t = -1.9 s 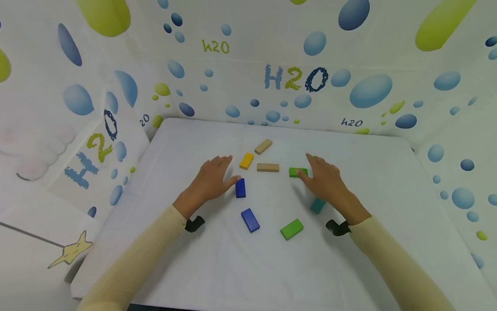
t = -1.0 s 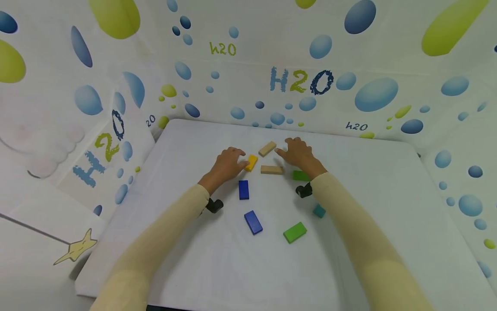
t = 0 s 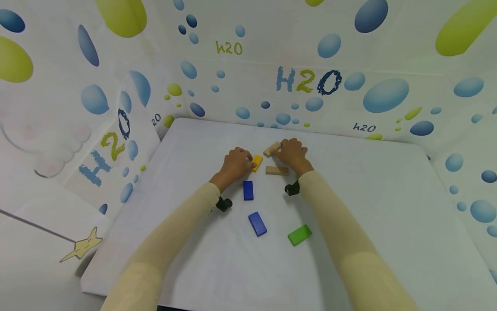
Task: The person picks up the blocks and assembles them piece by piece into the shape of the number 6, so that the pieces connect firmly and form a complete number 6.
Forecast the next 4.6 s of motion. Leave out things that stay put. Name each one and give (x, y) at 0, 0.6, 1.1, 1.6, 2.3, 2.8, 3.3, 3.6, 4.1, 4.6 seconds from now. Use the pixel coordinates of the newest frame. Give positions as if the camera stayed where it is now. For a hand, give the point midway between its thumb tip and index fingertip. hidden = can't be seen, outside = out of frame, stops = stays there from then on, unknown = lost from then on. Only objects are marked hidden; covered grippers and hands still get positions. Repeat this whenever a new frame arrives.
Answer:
right hand: (272, 148) (269, 147) (267, 147) (264, 148) (261, 147) unknown

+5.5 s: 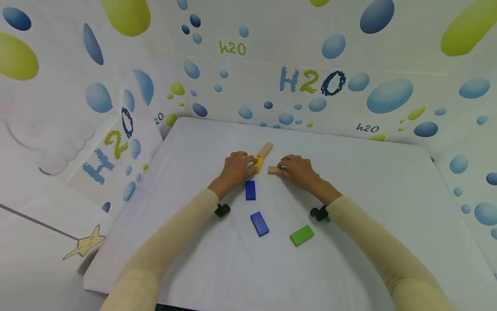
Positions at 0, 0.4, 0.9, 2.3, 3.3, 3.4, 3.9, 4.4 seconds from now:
plain wooden block: (277, 170) (277, 172) (274, 174) (268, 177) stops
right hand: (272, 170) (272, 171) (268, 174) (263, 175) (262, 176) (262, 175) (283, 165) (304, 174)

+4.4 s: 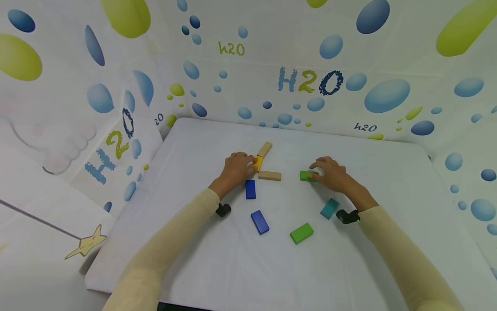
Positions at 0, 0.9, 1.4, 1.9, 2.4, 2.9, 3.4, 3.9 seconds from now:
green block: (308, 175) (307, 176) (303, 178) (297, 179) (292, 179) stops
right hand: (303, 173) (305, 176) (300, 178) (295, 180) (290, 180) stops

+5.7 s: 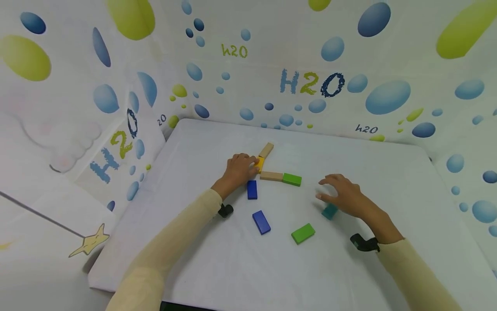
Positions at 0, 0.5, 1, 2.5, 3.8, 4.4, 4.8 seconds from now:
teal block: (331, 210) (331, 210) (331, 209) (310, 196) (301, 195) stops
right hand: (312, 190) (325, 207) (329, 212) (309, 198) (300, 196) stops

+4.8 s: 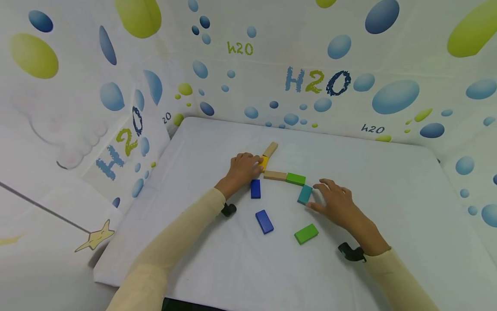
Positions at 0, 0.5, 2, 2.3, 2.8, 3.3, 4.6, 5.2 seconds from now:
green block: (306, 233) (306, 233) (292, 220) (289, 216) (288, 208) (290, 207) (284, 206) (284, 206)
right hand: (305, 197) (307, 220) (288, 221) (285, 216) (284, 209) (286, 207) (291, 198) (263, 221)

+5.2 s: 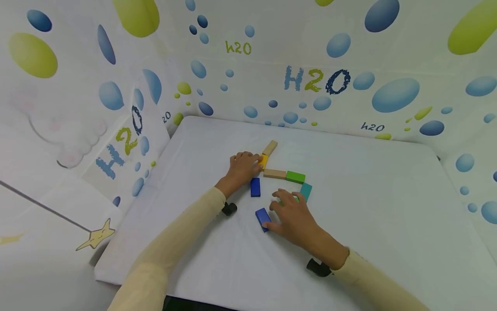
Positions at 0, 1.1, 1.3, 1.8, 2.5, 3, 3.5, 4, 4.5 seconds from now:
blue block: (264, 219) (263, 208) (263, 206) (265, 199) stops
right hand: (262, 220) (259, 213) (260, 211) (262, 205) (267, 206) (268, 206) (268, 206) (267, 205) (251, 191)

